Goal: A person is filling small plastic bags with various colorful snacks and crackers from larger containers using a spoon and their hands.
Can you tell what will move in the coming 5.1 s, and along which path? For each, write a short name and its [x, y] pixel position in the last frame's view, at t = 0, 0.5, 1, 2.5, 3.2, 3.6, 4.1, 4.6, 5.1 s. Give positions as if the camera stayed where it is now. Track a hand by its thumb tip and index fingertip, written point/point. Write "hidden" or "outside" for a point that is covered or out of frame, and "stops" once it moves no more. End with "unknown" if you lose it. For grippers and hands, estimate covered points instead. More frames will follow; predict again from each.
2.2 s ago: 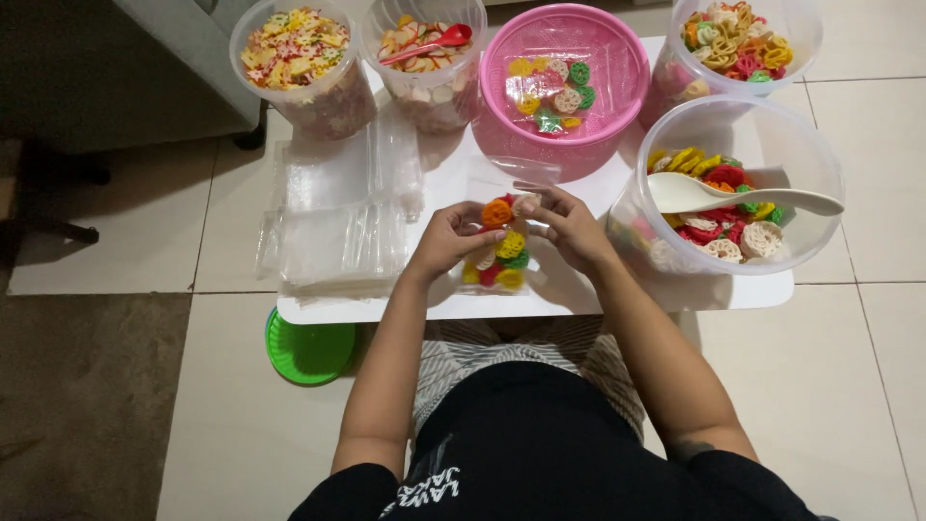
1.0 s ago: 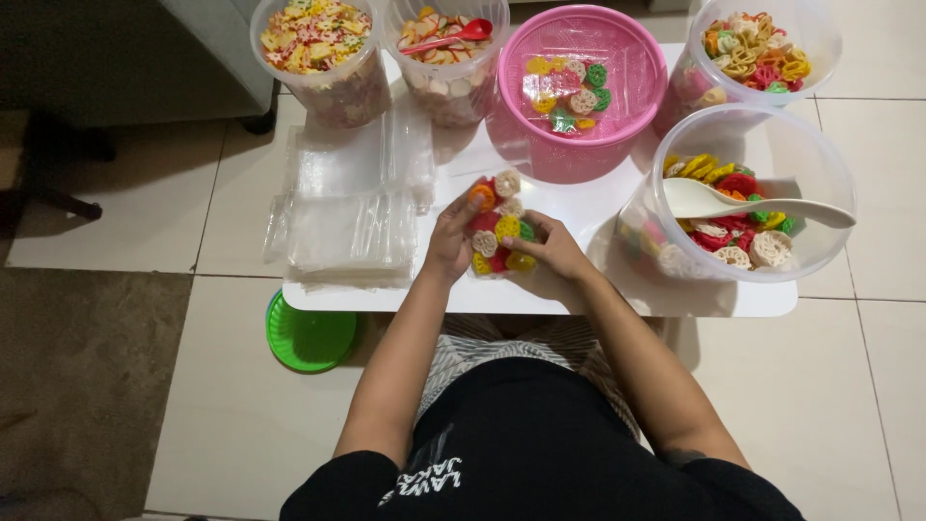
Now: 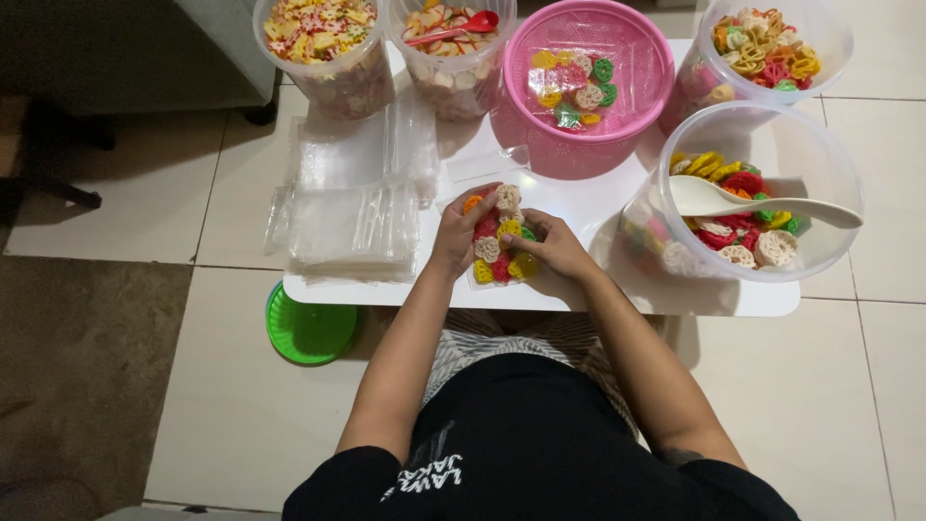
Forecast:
clear plastic bag of colorful wheel crackers: [498, 233] [506, 253] [497, 253] [497, 259] [498, 259] [497, 261] [497, 263] [498, 256] [498, 252]
left hand: [495, 195]/[498, 182] [495, 196]/[498, 195] [494, 195]/[493, 196] [499, 201]/[497, 201] [502, 205]/[497, 199] [502, 207]/[498, 203] [499, 207]/[496, 204] [486, 196]/[491, 198] [477, 186]/[494, 191]
right hand: [500, 237]/[501, 217] [510, 190]/[511, 189] [492, 194]/[496, 194] [495, 204]/[500, 199] [494, 205]/[499, 200] [498, 206]/[503, 201] [499, 206]/[504, 202] [505, 192]/[504, 196] [512, 185]/[504, 192]

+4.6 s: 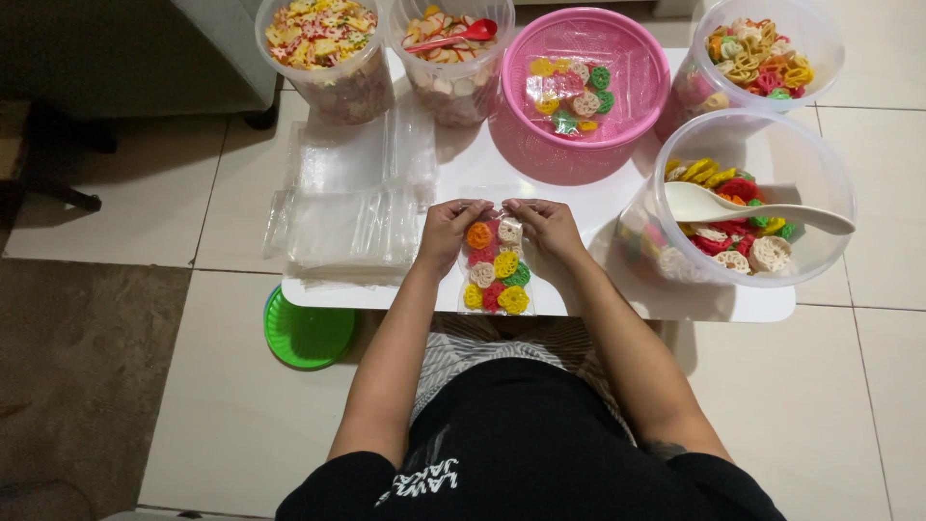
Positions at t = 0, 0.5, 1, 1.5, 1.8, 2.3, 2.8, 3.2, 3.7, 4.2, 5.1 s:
clear plastic bag of colorful wheel crackers: [496, 262] [496, 258] [497, 260] [499, 270] [497, 263] [495, 262] [494, 261] [496, 247] [489, 220] [523, 228] [530, 256]
left hand: [485, 202]/[490, 204] [476, 192]/[493, 198] [483, 197]/[490, 202] [501, 215]/[497, 211] [493, 201]/[495, 203] [483, 199]/[489, 203] [474, 191]/[488, 201] [502, 208]/[501, 207] [481, 195]/[476, 195] [488, 219]/[488, 203] [506, 271]/[506, 259]
right hand: [504, 199]/[502, 203] [511, 192]/[503, 199] [506, 191]/[496, 205] [497, 215]/[503, 209] [494, 205]/[496, 202] [508, 195]/[500, 205] [510, 183]/[497, 207] [530, 176]/[514, 195] [496, 221]/[501, 196] [552, 221]/[554, 217] [550, 260]/[554, 242]

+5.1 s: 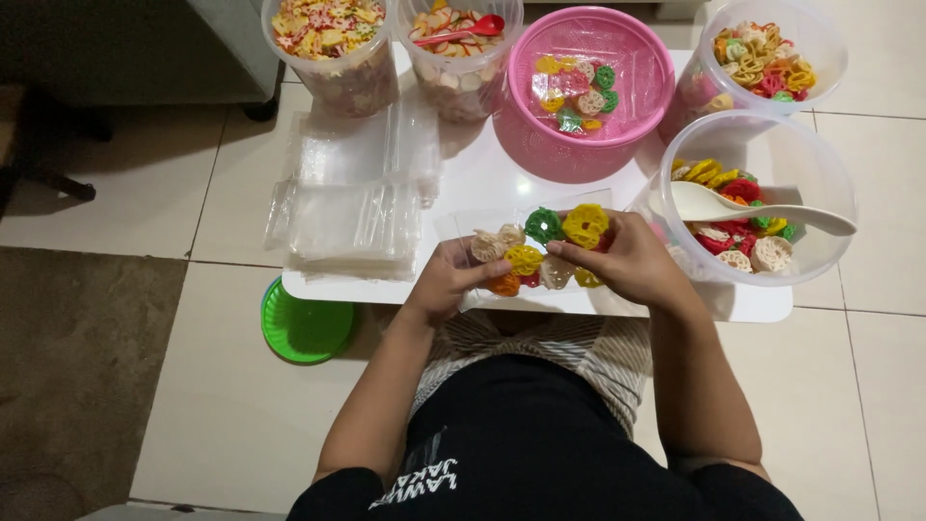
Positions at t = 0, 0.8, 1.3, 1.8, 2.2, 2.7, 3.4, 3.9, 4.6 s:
clear plastic bag of colorful wheel crackers: [535, 252] [517, 216] [539, 231] [540, 255] [529, 237] [528, 249] [487, 221] [513, 202] [536, 177]
left hand: [512, 266]/[511, 255] [453, 210]/[487, 206] [502, 235]/[504, 234] [523, 281]/[517, 265] [515, 249]/[511, 240] [512, 243]/[515, 233] [444, 198]/[455, 186] [474, 222]/[474, 203] [455, 215]/[478, 211]
right hand: [556, 256]/[560, 239] [559, 227]/[555, 209] [530, 241]/[538, 212] [527, 264]/[537, 257] [545, 244]/[556, 256] [517, 250]/[532, 256] [549, 243]/[547, 235] [529, 262]/[529, 234] [542, 200]/[544, 196]

